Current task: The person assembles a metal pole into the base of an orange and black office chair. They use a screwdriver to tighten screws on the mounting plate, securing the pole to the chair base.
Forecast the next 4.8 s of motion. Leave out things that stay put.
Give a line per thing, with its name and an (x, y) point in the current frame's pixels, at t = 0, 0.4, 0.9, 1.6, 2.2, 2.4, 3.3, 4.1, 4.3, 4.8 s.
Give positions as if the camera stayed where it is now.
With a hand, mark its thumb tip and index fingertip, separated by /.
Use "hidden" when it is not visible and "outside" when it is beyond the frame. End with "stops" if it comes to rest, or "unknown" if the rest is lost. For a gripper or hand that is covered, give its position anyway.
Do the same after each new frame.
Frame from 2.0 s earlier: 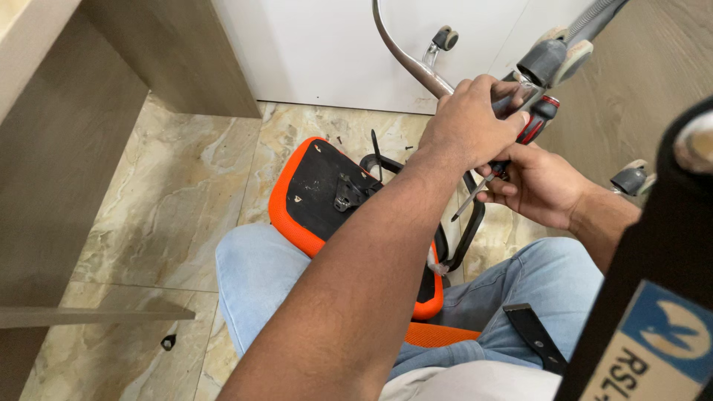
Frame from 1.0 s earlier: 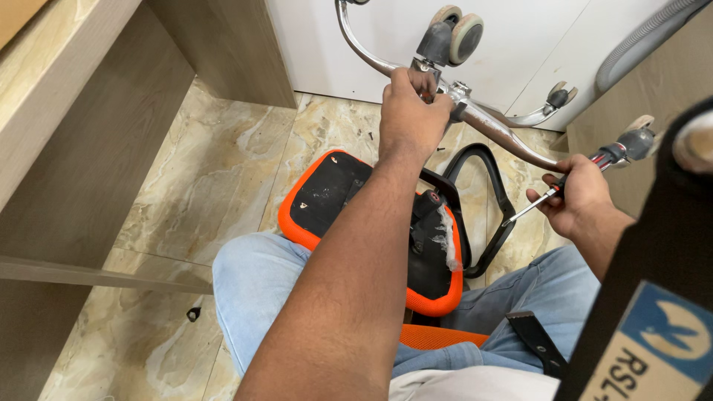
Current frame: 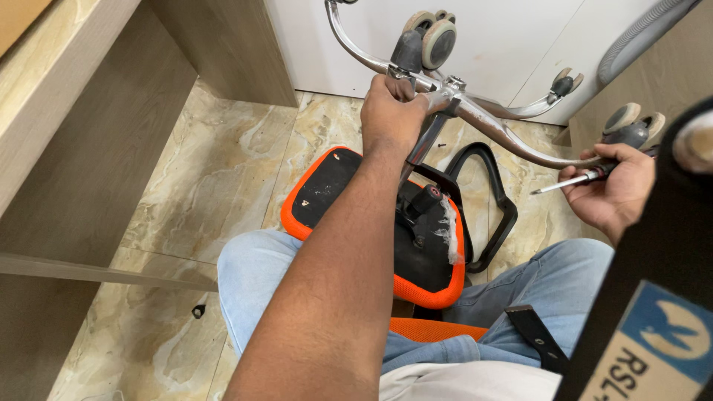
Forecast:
orange and black office chair with chrome wheeled base: (405, 207) (414, 203) (444, 221) (418, 243) (451, 256) (447, 254) (474, 261) (463, 278) (460, 282) (456, 316)
screwdriver with red and black handle: (590, 176) (635, 170) outside outside outside outside outside outside outside (611, 271)
left hand: (423, 101)/(405, 96) (429, 83)/(409, 69) (463, 56)/(431, 29) (452, 20)/(433, 49) (491, 40)/outside (478, 13)/outside outside outside outside outside
right hand: (600, 144)/(597, 147) (653, 140)/(653, 147) outside outside outside outside outside outside outside (595, 247)/(581, 240)

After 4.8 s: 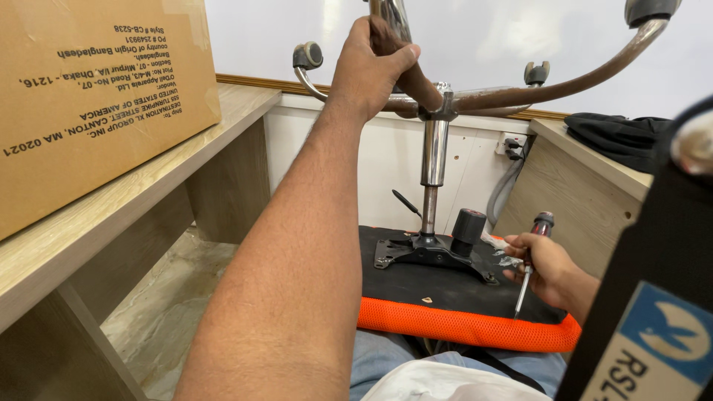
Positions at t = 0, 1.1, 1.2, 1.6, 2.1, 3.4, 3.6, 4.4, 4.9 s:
orange and black office chair with chrome wheeled base: (427, 242) (429, 235) (428, 233) (428, 230) (432, 230) stops
screwdriver with red and black handle: (531, 258) (516, 283) (515, 283) (514, 287) (520, 296) (522, 296) (517, 297) (524, 299) (515, 291)
left hand: (412, 48)/(392, 38) (422, 273)/(398, 255) (428, 282)/(399, 262) (424, 283)/(401, 266) (414, 278)/(399, 267) (415, 275)/(385, 248) (404, 265)/(383, 236) (406, 259)/(397, 253) (402, 255)/(390, 233)
right hand: (514, 241)/(506, 243) (492, 274)/(485, 269) (493, 272)/(485, 268) (489, 280)/(485, 275) (493, 284)/(488, 278) (495, 288)/(488, 282) (494, 290)/(487, 283) (495, 291)/(488, 285) (485, 282)/(479, 272)

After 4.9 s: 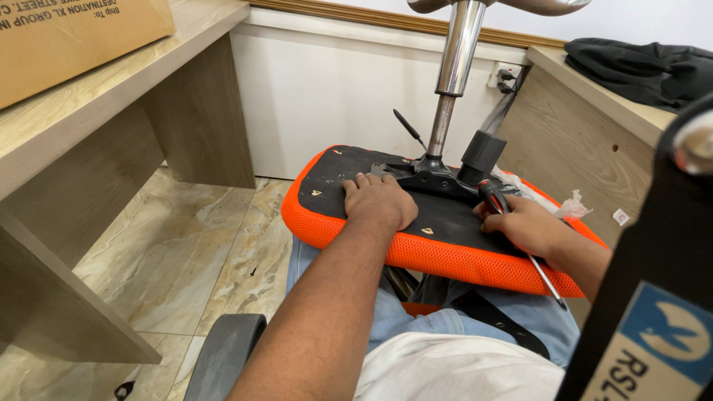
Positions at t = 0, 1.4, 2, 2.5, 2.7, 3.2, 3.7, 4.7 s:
screwdriver with red and black handle: (515, 234) (508, 220) (512, 226) (509, 220) (508, 220) (510, 216) (509, 215) (504, 214)
left hand: (396, 199)/(383, 176) (396, 211)/(382, 194) (398, 214)/(384, 189) (395, 220)/(380, 198) (394, 210)/(383, 192) (392, 205)/(388, 189) (389, 201)/(386, 185) (388, 197)/(385, 183)
right hand: (483, 226)/(477, 216) (484, 215)/(491, 202) (488, 222)/(494, 211) (490, 223)/(488, 216) stops

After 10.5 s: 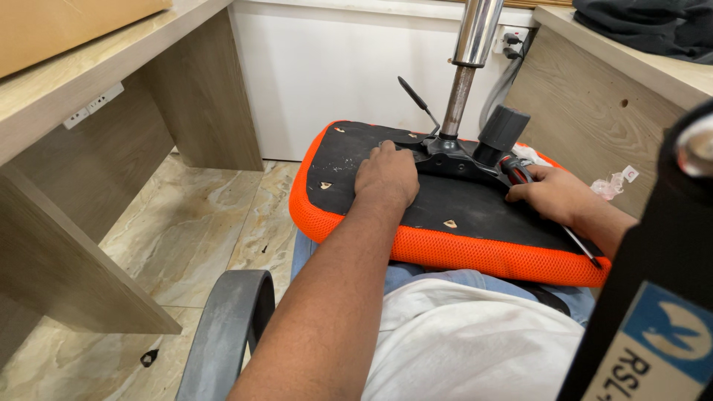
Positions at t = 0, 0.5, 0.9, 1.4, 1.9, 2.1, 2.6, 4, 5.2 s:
screwdriver with red and black handle: (539, 202) (542, 198) (544, 195) (544, 196) (545, 194) (544, 195) (544, 195) (538, 185) (551, 202)
right hand: (509, 196)/(514, 193) (513, 195)/(520, 193) (513, 194)/(521, 192) (514, 195)/(523, 191) (515, 195)/(523, 192) (515, 195)/(524, 193) (518, 196)/(529, 193) (515, 192)/(525, 190) (517, 195)/(526, 199)

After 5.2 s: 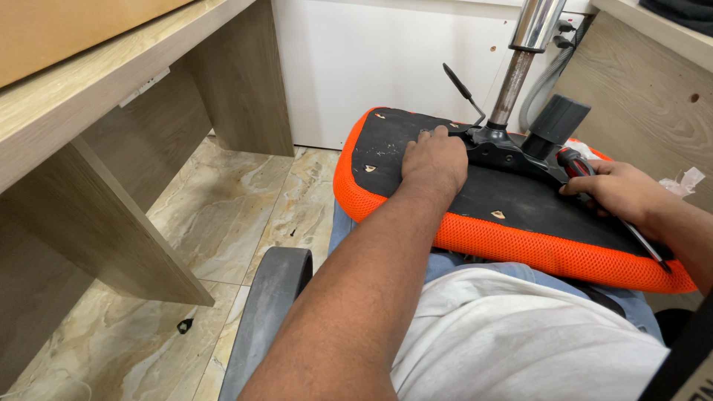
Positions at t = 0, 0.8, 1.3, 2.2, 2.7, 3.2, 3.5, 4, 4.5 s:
orange and black office chair with chrome wheeled base: (492, 137) (495, 135) (494, 133) (492, 133) (493, 133) (503, 144) (502, 149) (501, 146) (509, 147)
screwdriver with red and black handle: (603, 200) (600, 197) (603, 197) (602, 197) (611, 193) (635, 205) (646, 216) (644, 213) (637, 174)
left hand: (453, 168)/(452, 162) (453, 167)/(453, 162) (451, 169)/(450, 160) (452, 166)/(449, 158) (453, 155)/(451, 142) (456, 172)/(461, 154) (448, 184)/(456, 164) (451, 184)/(454, 160) (491, 175)/(498, 144)
right hand: (565, 191)/(573, 197) (563, 187)/(570, 193) (564, 184)/(568, 190) (563, 185)/(571, 192) (571, 177)/(573, 183) (587, 185)/(588, 203) (596, 192)/(596, 202) (602, 185)/(598, 190) (653, 138)/(637, 156)

